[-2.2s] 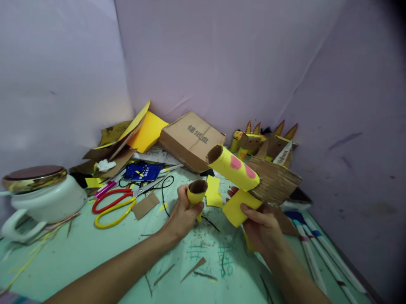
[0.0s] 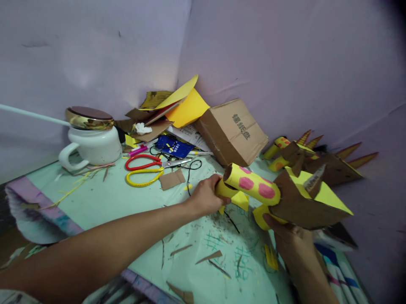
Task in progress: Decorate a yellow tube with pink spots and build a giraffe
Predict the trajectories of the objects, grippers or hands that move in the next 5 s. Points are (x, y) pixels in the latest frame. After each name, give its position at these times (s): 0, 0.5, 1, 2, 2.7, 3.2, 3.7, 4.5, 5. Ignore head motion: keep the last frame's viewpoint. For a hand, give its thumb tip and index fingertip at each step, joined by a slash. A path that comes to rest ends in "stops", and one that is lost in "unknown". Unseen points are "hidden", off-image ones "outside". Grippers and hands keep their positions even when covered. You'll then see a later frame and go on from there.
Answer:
left hand: (229, 202)/(229, 185) (229, 203)/(229, 185) (227, 203)/(228, 186) (228, 204)/(228, 184) (230, 203)/(228, 186) (239, 203)/(238, 181) (239, 204)/(236, 183) (237, 201)/(233, 184) (237, 202)/(233, 184)

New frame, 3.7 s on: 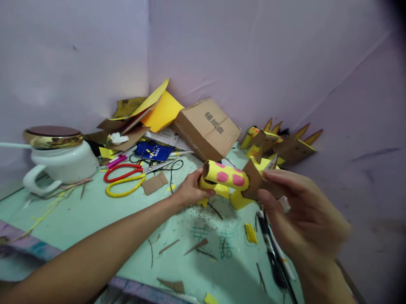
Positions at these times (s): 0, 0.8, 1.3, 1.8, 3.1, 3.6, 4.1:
short plain yellow tube: (205, 183) (206, 183) (205, 184) (206, 184) (206, 184) (205, 191) (208, 188)
left hand: (217, 194)/(214, 176) (215, 192)/(212, 177) (216, 192)/(212, 177) (216, 193)/(212, 177) (217, 195)/(212, 178) (218, 188)/(207, 157) (195, 166)/(190, 153)
right hand: (260, 196)/(266, 174) (225, 186)/(211, 164) (225, 189)/(210, 167) (226, 189)/(210, 167) (224, 189)/(212, 164) (285, 187)/(301, 166) (321, 213)/(316, 211)

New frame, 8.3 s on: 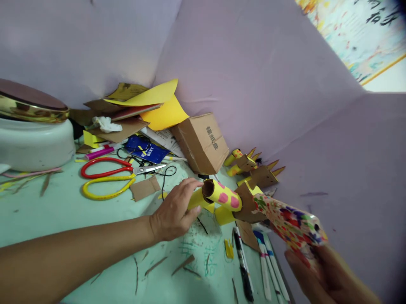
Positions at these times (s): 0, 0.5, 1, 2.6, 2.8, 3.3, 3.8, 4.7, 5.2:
cardboard giraffe with pink-spotted yellow body: (237, 202) (237, 202) (236, 201) (246, 197) (253, 197) (256, 210) (259, 218) (255, 215) (254, 214)
short plain yellow tube: (197, 200) (199, 202) (205, 201) hidden hidden hidden hidden (246, 207) (245, 206)
floral-patterned hot glue gun: hidden hidden (281, 216) hidden (305, 246) (322, 268) (282, 229) (280, 226) (274, 218)
left hand: (198, 207)/(205, 185) (199, 212)/(207, 189) (218, 210)/(214, 173) (234, 196)/(230, 179) (246, 189)/(240, 174) (260, 195)/(258, 188) (262, 204)/(257, 197) (259, 202)/(257, 196) (260, 201)/(256, 195)

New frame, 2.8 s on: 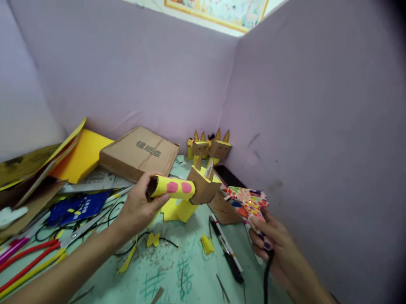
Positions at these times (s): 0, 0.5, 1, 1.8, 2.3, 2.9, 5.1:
cardboard giraffe with pink-spotted yellow body: (190, 189) (194, 201) (199, 207) (196, 207) (194, 206) (192, 206) (185, 207)
short plain yellow tube: hidden hidden hidden (175, 209) (173, 210) (168, 211) (152, 219)
floral-patterned hot glue gun: (249, 203) (273, 214) (236, 202) (231, 202) (223, 196) (219, 198) hidden
left hand: (170, 191)/(164, 178) (186, 187)/(187, 180) (192, 194)/(192, 188) (190, 194)/(192, 187) (188, 193)/(189, 187) (185, 196)/(184, 185) (180, 200)/(182, 190)
right hand: (250, 214)/(255, 214) (269, 228)/(260, 224) (231, 214)/(220, 207) (229, 213)/(221, 209) (225, 209)/(216, 201) (222, 210)/(214, 198) unknown

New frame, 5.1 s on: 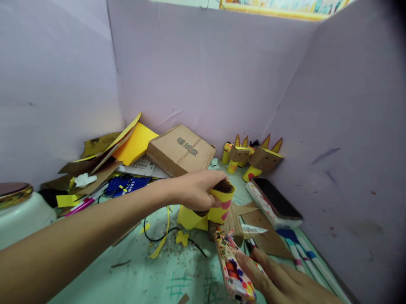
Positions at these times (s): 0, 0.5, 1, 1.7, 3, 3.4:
cardboard giraffe with pink-spotted yellow body: (222, 214) (221, 213) (222, 214) (227, 217) (188, 195) (201, 207)
short plain yellow tube: (189, 216) (189, 218) (191, 219) (197, 219) (147, 220) (150, 227)
floral-patterned hot glue gun: hidden hidden hidden (258, 202) (248, 207) (248, 207)
left hand: (220, 206)/(224, 195) (218, 207)/(224, 196) (221, 206)/(225, 196) (223, 204)/(227, 192) (157, 198)/(158, 179) (167, 199)/(170, 184)

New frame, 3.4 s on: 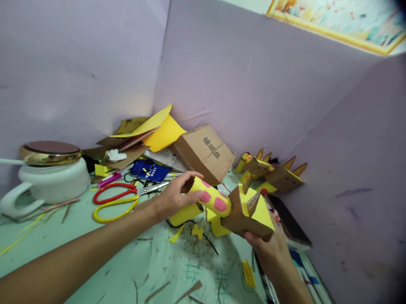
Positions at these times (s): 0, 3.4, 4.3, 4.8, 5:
short plain yellow tube: (184, 214) (196, 209) (194, 209) (191, 209) (194, 214)
left hand: (206, 193)/(202, 179) (201, 225)/(202, 203) (199, 224)/(200, 205) (202, 216)/(194, 183) (197, 196)/(190, 167)

